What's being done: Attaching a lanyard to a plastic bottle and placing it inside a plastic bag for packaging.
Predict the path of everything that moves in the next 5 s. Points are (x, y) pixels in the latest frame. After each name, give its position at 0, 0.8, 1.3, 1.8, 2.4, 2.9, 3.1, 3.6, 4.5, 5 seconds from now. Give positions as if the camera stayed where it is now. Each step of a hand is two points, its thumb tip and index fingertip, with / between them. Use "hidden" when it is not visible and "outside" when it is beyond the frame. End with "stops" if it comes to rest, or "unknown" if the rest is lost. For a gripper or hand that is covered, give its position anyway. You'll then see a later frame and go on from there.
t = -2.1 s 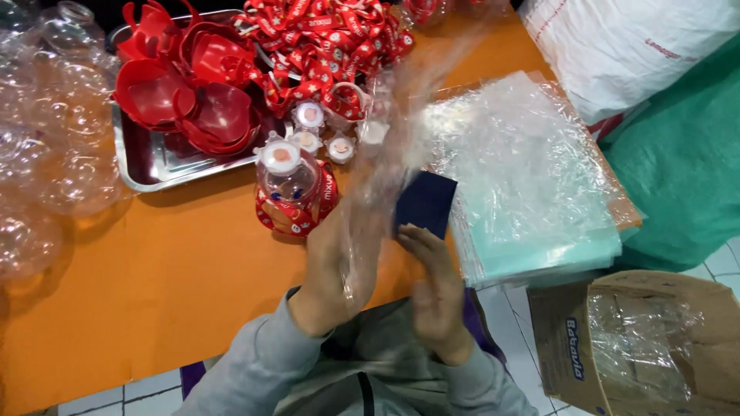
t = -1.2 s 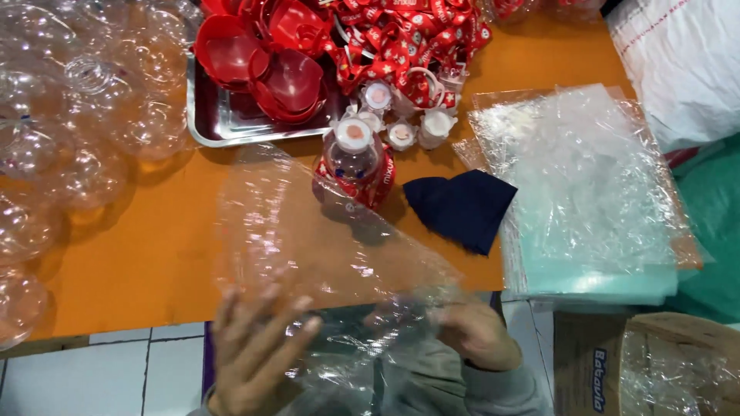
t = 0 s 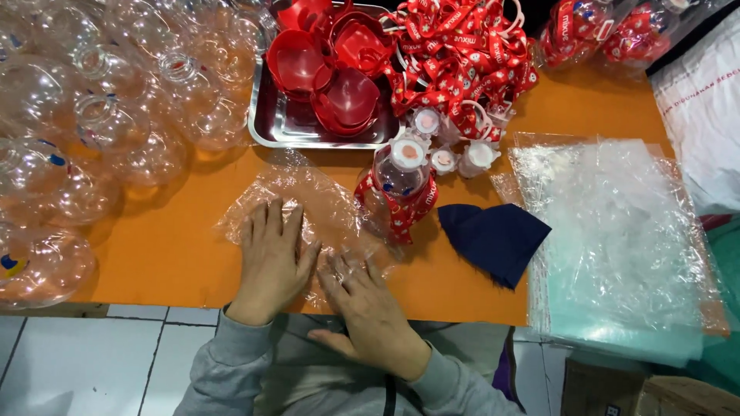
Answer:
clear bottle with red lanyard and white cap: (398, 191) (398, 191) (398, 191) (398, 191) (400, 183) (401, 181) (402, 181) (431, 183) (473, 185) (439, 209)
left hand: (316, 241)/(298, 205) (318, 227)/(291, 186) (335, 229)/(318, 202) (380, 211)/(355, 183) (395, 208)/(363, 177) (387, 219)/(363, 160) (378, 223)/(373, 163) (417, 246)/(389, 160) (412, 259)/(390, 202) (362, 223)/(370, 212)
right hand: (309, 336)/(318, 264) (312, 341)/(362, 274) (401, 254)/(436, 213) (382, 218)/(464, 153) (386, 227)/(457, 159) (382, 227)/(458, 152) (367, 223)/(432, 154) (391, 206)/(429, 160) (445, 208)/(464, 175) (426, 217)/(428, 204)

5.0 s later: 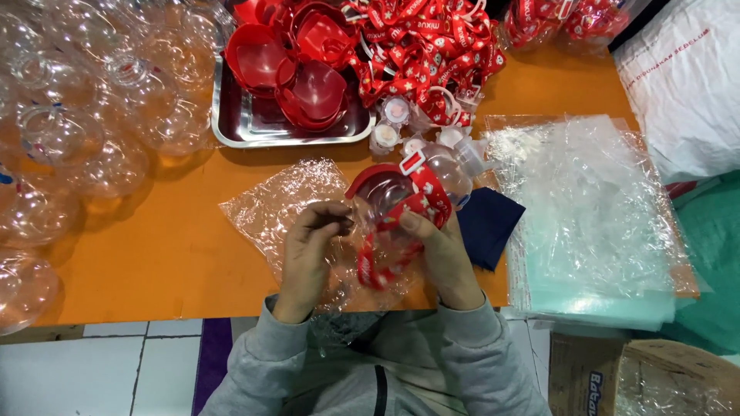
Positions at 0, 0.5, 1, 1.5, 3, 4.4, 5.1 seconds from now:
clear bottle with red lanyard and white cap: (410, 202) (402, 212) (393, 221) (434, 207) (410, 294) (417, 302) (412, 292)
clear plastic bag: (305, 225) (305, 225) (305, 225) (305, 225) (302, 224) (319, 216) (343, 211)
left hand: (336, 222)/(343, 210) (372, 260)/(352, 199) (370, 260)/(357, 204) (359, 277)/(345, 247) (348, 239)/(354, 234) (374, 256)/(380, 237) (386, 264)/(406, 246)
right hand: (397, 212)/(399, 198) (410, 217)/(398, 197) (408, 207)/(387, 199) (453, 204)/(429, 189) (383, 294)/(430, 252) (398, 336)/(437, 260) (401, 297)/(427, 256)

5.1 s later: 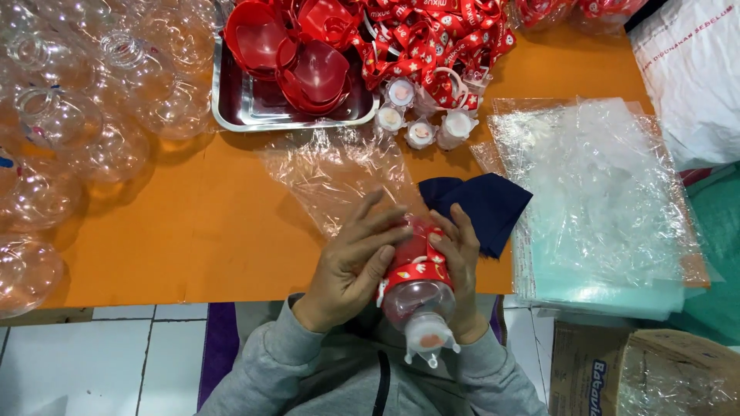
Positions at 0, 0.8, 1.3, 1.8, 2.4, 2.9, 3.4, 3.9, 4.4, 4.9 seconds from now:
clear bottle with red lanyard and white cap: (416, 275) (452, 249) (456, 239) (439, 244) (441, 238) (443, 233) (427, 237) (374, 227) (368, 232) (363, 233)
clear plastic bag: (345, 187) (398, 153) (399, 152) (381, 150) (378, 149) (374, 156) (352, 156) (332, 163) stops
left hand: (390, 245)/(410, 228) (388, 266)/(385, 252) (388, 283)/(369, 241) (386, 249)/(375, 251) (383, 250)/(381, 247) (393, 261)/(386, 264) (353, 215)/(376, 206) (345, 209)/(380, 213) (336, 213)/(367, 212) (328, 211)/(358, 210)
right hand: (405, 280)/(432, 239) (426, 256)/(400, 265) (402, 257)/(448, 235) (398, 258)/(397, 259) (401, 251)/(434, 226) (400, 247)/(468, 224) (391, 258)/(403, 246) (353, 298)/(427, 180) (414, 224)/(410, 213) (401, 263)/(436, 186)

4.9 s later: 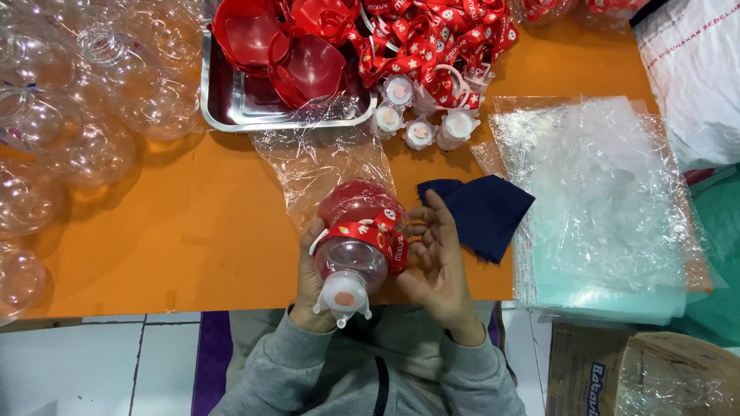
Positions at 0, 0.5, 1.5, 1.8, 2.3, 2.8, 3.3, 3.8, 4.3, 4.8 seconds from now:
clear bottle with red lanyard and white cap: (357, 240) (362, 238) (379, 232) (396, 223) (405, 220) (418, 207) (403, 197) (400, 192) (382, 197) (394, 199)
clear plastic bag: (324, 165) (329, 166) (320, 139) (352, 134) (399, 129) (418, 134) (353, 135) (338, 172) (321, 178) (361, 206)
left hand: (321, 218)/(352, 216) (335, 225)/(361, 220) (370, 254)/(345, 197) (400, 269)/(381, 219) (389, 258)/(380, 254) (400, 263)/(392, 258) (406, 257)/(382, 232) (392, 211)/(387, 207) (367, 192)/(365, 199) (373, 183)/(381, 189)
right hand: (396, 276)/(433, 193) (386, 258)/(401, 211) (383, 272)/(403, 213) (411, 258)/(415, 221) (440, 232)/(414, 219) (447, 230)/(436, 214) (405, 239)/(439, 207) (394, 239)/(428, 181) (384, 251)/(406, 192) (408, 238)/(421, 205)

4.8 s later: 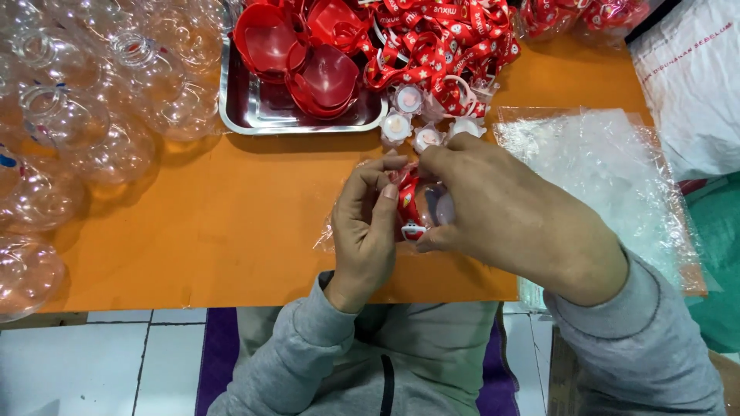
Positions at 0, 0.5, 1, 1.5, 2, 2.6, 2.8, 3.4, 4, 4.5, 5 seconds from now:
clear bottle with red lanyard and white cap: (407, 202) (376, 198) (377, 190) (377, 185) (380, 183) (369, 189) (369, 186) (361, 190) (354, 202) (354, 204) (350, 198)
clear plastic bag: (376, 208) (358, 212) (367, 204) (380, 187) (382, 184) (376, 189) (379, 189) (373, 194) (352, 206) (346, 208) (341, 202)
left hand: (388, 186)/(396, 192) (324, 189)/(332, 192) (329, 168)/(335, 182) (315, 163)/(319, 175) (331, 150)/(336, 150) (410, 221)/(353, 159) (400, 209)/(350, 155) (385, 222)/(350, 166) (322, 202)/(325, 174) (313, 200)/(299, 215) (316, 189)/(308, 206)
right hand: (419, 239)/(432, 208) (430, 160)/(439, 135) (420, 179)/(419, 165) (436, 130)/(435, 113) (421, 142)/(416, 116) (398, 180)/(400, 135) (400, 183)/(402, 134) (395, 187)/(394, 123) (353, 215)/(351, 173) (345, 210)/(352, 163) (314, 204)/(364, 159)

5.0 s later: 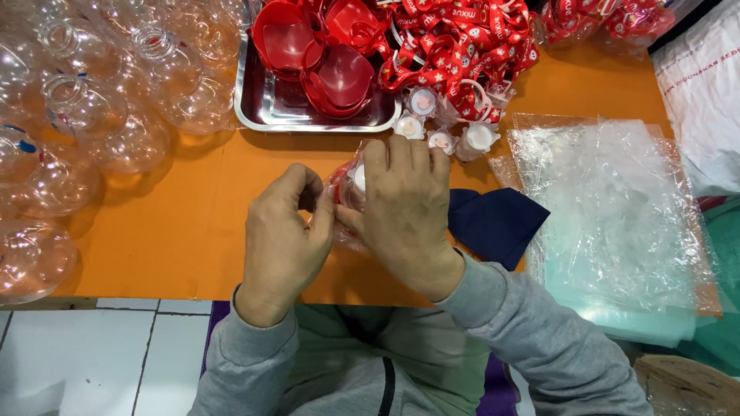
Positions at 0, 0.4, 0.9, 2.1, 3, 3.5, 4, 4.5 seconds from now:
clear bottle with red lanyard and white cap: (361, 199) (362, 199) (357, 201) (387, 173) (371, 167) (374, 162) (388, 182) (356, 181)
clear plastic bag: (351, 202) (357, 206) (352, 201) (393, 179) (392, 172) (386, 163) (388, 188) (354, 183)
left hand: (327, 188)/(319, 204) (336, 181)/(327, 192) (340, 177)/(315, 198) (420, 260)/(421, 273) (402, 223)/(404, 238) (408, 227)/(415, 236) (382, 261)/(377, 256) (313, 183)/(313, 160)
right hand: (325, 203)/(377, 160) (352, 213)/(366, 124) (365, 210)/(337, 155) (390, 194)/(436, 188) (401, 185)/(417, 154) (398, 174)/(407, 188) (399, 189)/(420, 172) (416, 174)/(398, 140)

